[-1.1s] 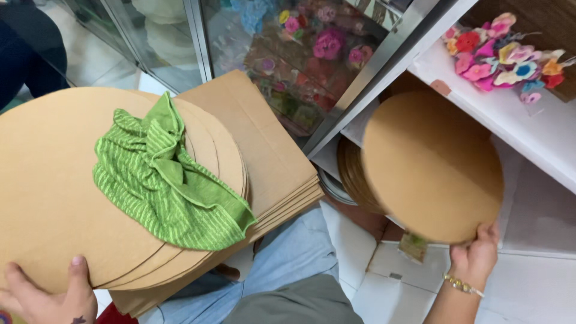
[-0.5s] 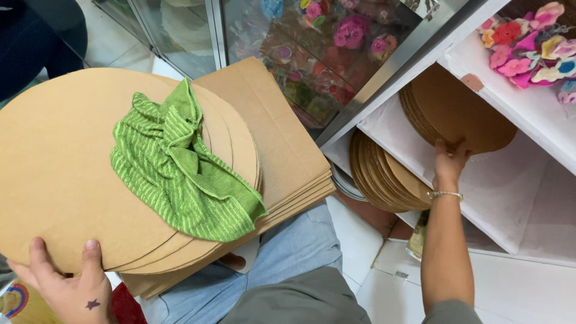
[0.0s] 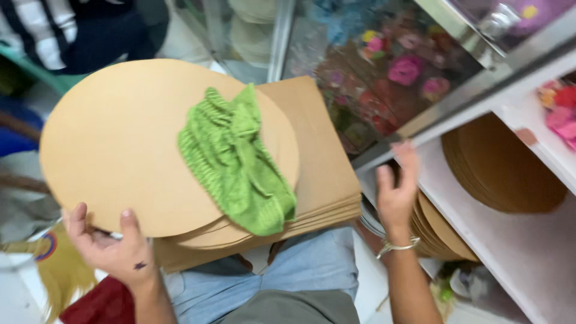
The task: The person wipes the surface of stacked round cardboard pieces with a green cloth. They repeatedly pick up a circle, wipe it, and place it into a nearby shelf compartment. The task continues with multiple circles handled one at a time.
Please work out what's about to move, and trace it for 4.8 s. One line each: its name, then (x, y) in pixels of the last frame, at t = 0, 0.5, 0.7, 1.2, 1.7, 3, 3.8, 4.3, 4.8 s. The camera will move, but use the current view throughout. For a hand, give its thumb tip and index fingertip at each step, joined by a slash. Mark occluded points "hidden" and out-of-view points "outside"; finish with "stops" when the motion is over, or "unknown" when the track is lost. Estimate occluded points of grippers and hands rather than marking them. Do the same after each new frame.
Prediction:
green cloth: (236, 160) (243, 151) (231, 132) (203, 134) (187, 86) (161, 192) (230, 190) (349, 110) (268, 121)
round cardboard piece: (144, 148) (165, 156) (174, 160) (184, 155) (173, 147) (177, 141) (197, 135) (167, 160) (197, 166)
left hand: (122, 212)/(77, 210) (114, 204)/(108, 194) (111, 202)/(119, 193) (135, 192)/(128, 177) (118, 189)/(101, 177) (100, 197)/(102, 179) (130, 172)/(99, 162) (45, 220)/(25, 211) (134, 197)/(107, 182)
right hand: (388, 169)/(398, 151) (252, 143)/(243, 137) (237, 98)/(225, 81) (162, 163)/(173, 117) (157, 103)/(160, 78) (150, 221)/(132, 198) (223, 200)/(223, 190) (383, 95)/(361, 75) (250, 98)/(256, 99)

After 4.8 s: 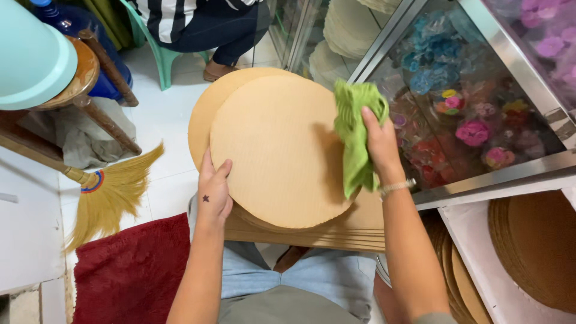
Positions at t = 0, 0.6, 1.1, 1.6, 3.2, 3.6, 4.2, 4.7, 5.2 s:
green cloth: (357, 133) (242, 164) (307, 107) (268, 190) (342, 148) (342, 148) (342, 148) (314, 155) (310, 104)
round cardboard piece: (284, 151) (286, 145) (280, 148) (283, 143) (455, 263) (549, 269) (551, 235) stops
round cardboard piece: (207, 112) (207, 112) (207, 112) (207, 112) (207, 112) (270, 131) (234, 146) (280, 132) (283, 131)
left hand: (229, 158)/(211, 139) (232, 164)/(207, 137) (223, 160)/(207, 143) (218, 158)/(213, 146) (224, 168)/(183, 149) (228, 161)/(195, 142) (195, 195)/(168, 173) (232, 153)/(217, 138) (243, 158)/(222, 140)
right hand: (356, 109)/(355, 112) (214, 165)/(210, 141) (295, 93)/(303, 78) (239, 196)/(241, 173) outside outside (457, 230)/(448, 230) (259, 184)/(243, 162) (264, 104)/(257, 84)

